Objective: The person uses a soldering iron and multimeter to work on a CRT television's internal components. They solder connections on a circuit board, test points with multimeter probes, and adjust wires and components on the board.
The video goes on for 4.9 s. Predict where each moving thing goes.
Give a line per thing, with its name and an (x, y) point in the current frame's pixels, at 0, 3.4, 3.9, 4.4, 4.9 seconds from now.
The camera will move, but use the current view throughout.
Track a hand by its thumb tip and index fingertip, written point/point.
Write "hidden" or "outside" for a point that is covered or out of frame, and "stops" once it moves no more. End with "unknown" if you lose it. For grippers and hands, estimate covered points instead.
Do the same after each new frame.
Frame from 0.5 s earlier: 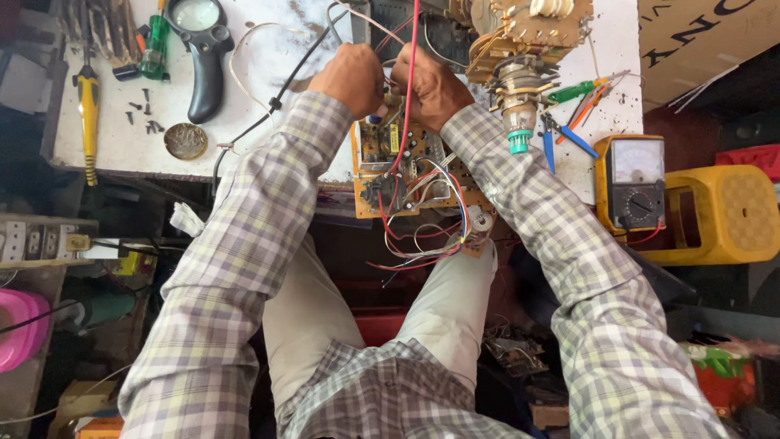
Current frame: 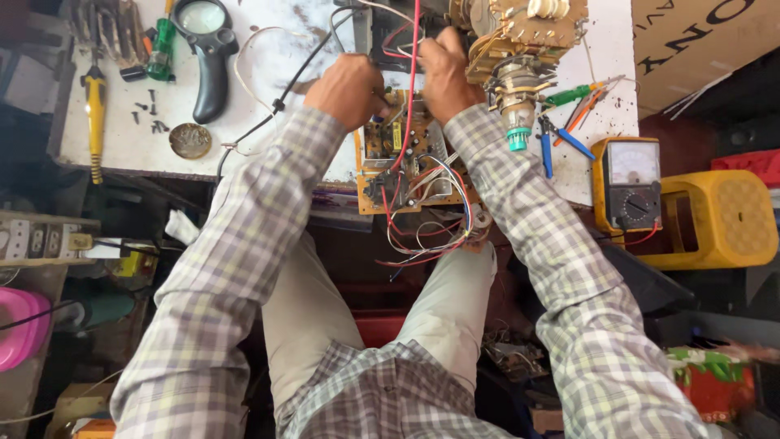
small CRT socket board: (477, 229) (502, 238) (513, 257) (505, 235) (452, 290)
right hand: (422, 57)/(423, 58) (516, 257)/(522, 245) (528, 265)/(534, 236) (533, 255)/(523, 205) (488, 298)/(481, 273)

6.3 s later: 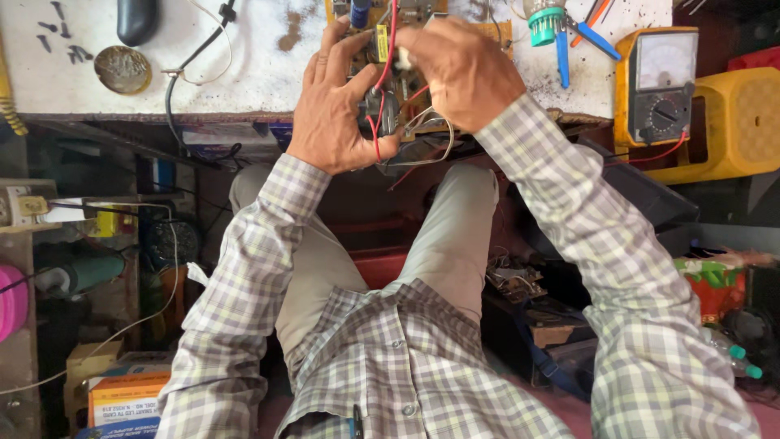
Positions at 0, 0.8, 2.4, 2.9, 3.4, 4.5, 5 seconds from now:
large TV circuit board: (405, 67) (414, 63) (415, 70) (415, 70) (419, 75) (432, 101) (376, 71)
small CRT socket board: (363, 172) (363, 172) (363, 172) (363, 172) (363, 172) (547, 211) (494, 211)
left hand: (401, 133)/(384, 68) (387, 139)/(365, 51) unknown
right hand: (411, 60)/(401, 49) (464, 122)/(467, 126) (483, 186)/(480, 183) (509, 157)/(513, 144) (469, 145)/(504, 101) (519, 201)/(536, 146) (498, 167)/(498, 123)

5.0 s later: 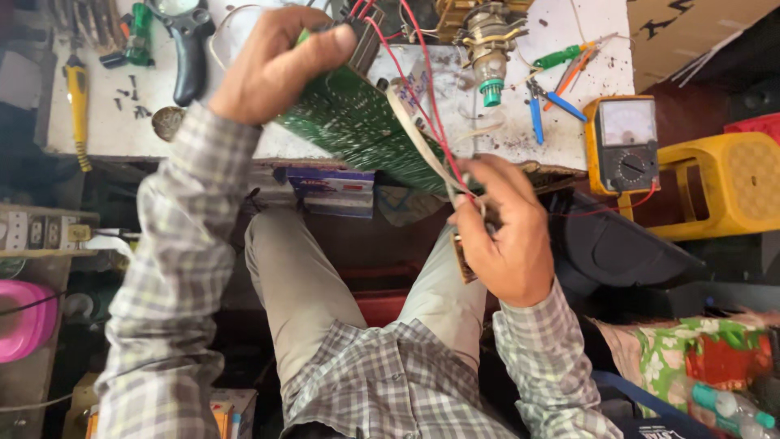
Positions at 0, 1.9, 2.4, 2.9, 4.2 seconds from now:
large TV circuit board: (366, 124) (393, 113) (399, 105) stops
small CRT socket board: (468, 241) (521, 55) hidden hidden hidden
left hand: (344, 41)/(334, 67) (354, 16)/(336, 46) (243, 184)/(232, 190) (252, 209)/(220, 195) (215, 223)/(205, 216)
right hand: (465, 201)/(464, 165) (557, 42)/(551, 37) (566, 129)/(554, 120) (394, 260)/(383, 257) (303, 62)/(304, 15)

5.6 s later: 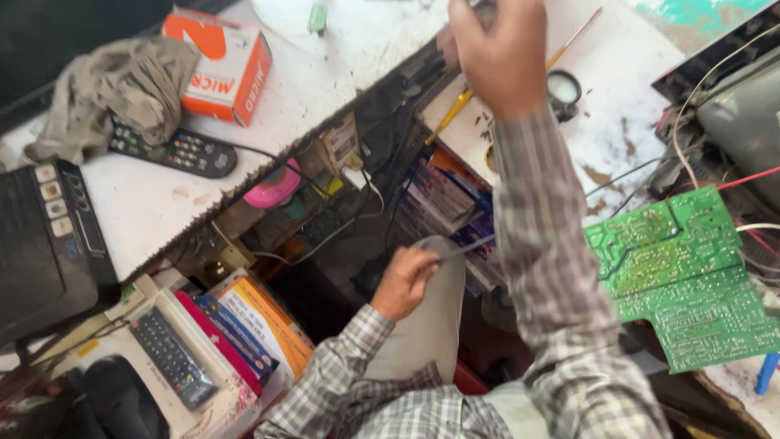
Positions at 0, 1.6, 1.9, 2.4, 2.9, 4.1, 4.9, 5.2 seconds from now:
black power cord: (475, 244) hidden (543, 272) (513, 273) (507, 234) (496, 221) (494, 216) (495, 212)
left hand: (435, 269)/(437, 260) (355, 301)/(378, 339) (381, 247)/(437, 259) (340, 268)/(355, 272) (293, 268)/(322, 275) (382, 218)/(394, 212) (368, 192)/(369, 190) (358, 160)/(360, 153)
right hand: (471, 44)/(463, 53) (614, 231)/(591, 224) (617, 281)/(596, 277) (654, 286)/(642, 285) (619, 233)/(610, 236) (445, 274)/(453, 258) (376, 188)/(374, 181) (357, 159)/(359, 159)

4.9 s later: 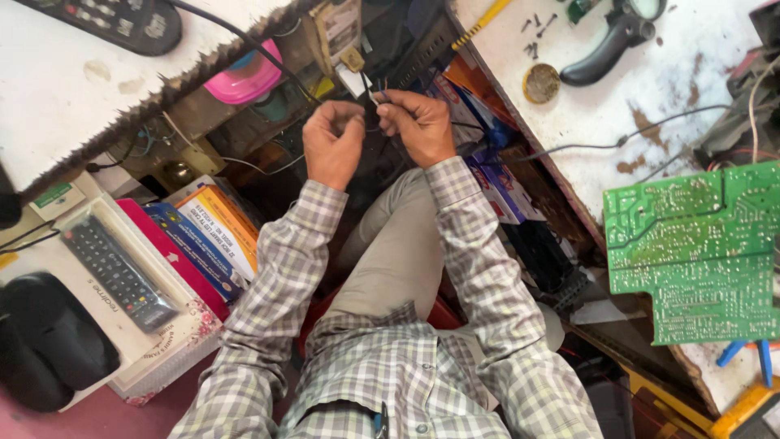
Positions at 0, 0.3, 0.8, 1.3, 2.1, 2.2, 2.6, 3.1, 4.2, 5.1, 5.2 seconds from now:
left hand: (368, 104)/(370, 101) (360, 57)/(363, 47) (358, 70)/(356, 55) (363, 79)/(362, 60) (375, 88)/(383, 79) (375, 89)/(382, 83) (371, 90)/(377, 84) (368, 90)/(374, 85) (361, 88)/(366, 81) (363, 86)/(363, 77) (367, 86)/(363, 71)
right hand: (378, 100)/(376, 89) (359, 55)/(360, 56) (344, 35)/(344, 39) (345, 35)/(346, 40) (344, 24)/(347, 34) (343, 20)/(346, 33) (343, 14)/(346, 18) (345, 15)/(344, 10) (344, 7)/outside (372, 11)/(366, 13) (385, 19)/(377, 24)

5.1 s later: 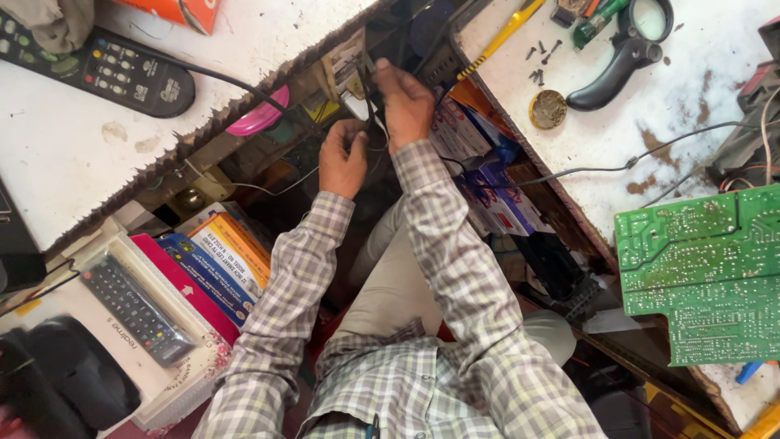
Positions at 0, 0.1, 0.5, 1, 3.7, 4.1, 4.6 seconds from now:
black power cord: (526, 183) (527, 183) (531, 180) (530, 174) (490, 181) stops
yellow analog multimeter: hidden hidden hidden hidden (778, 419) outside outside
left hand: (369, 116)/(369, 107) (373, 117)/(369, 102) (369, 83)/(352, 68) (357, 51)/(350, 56) (412, 168)/(404, 168) (472, 230)/(458, 233) (552, 367)/(555, 360)
right hand: (376, 45)/(371, 46) (390, 52)/(381, 55) (402, 130)/(399, 124) (457, 248)/(455, 245) (719, 403)/outside (722, 392)/outside (645, 369)/(660, 379)

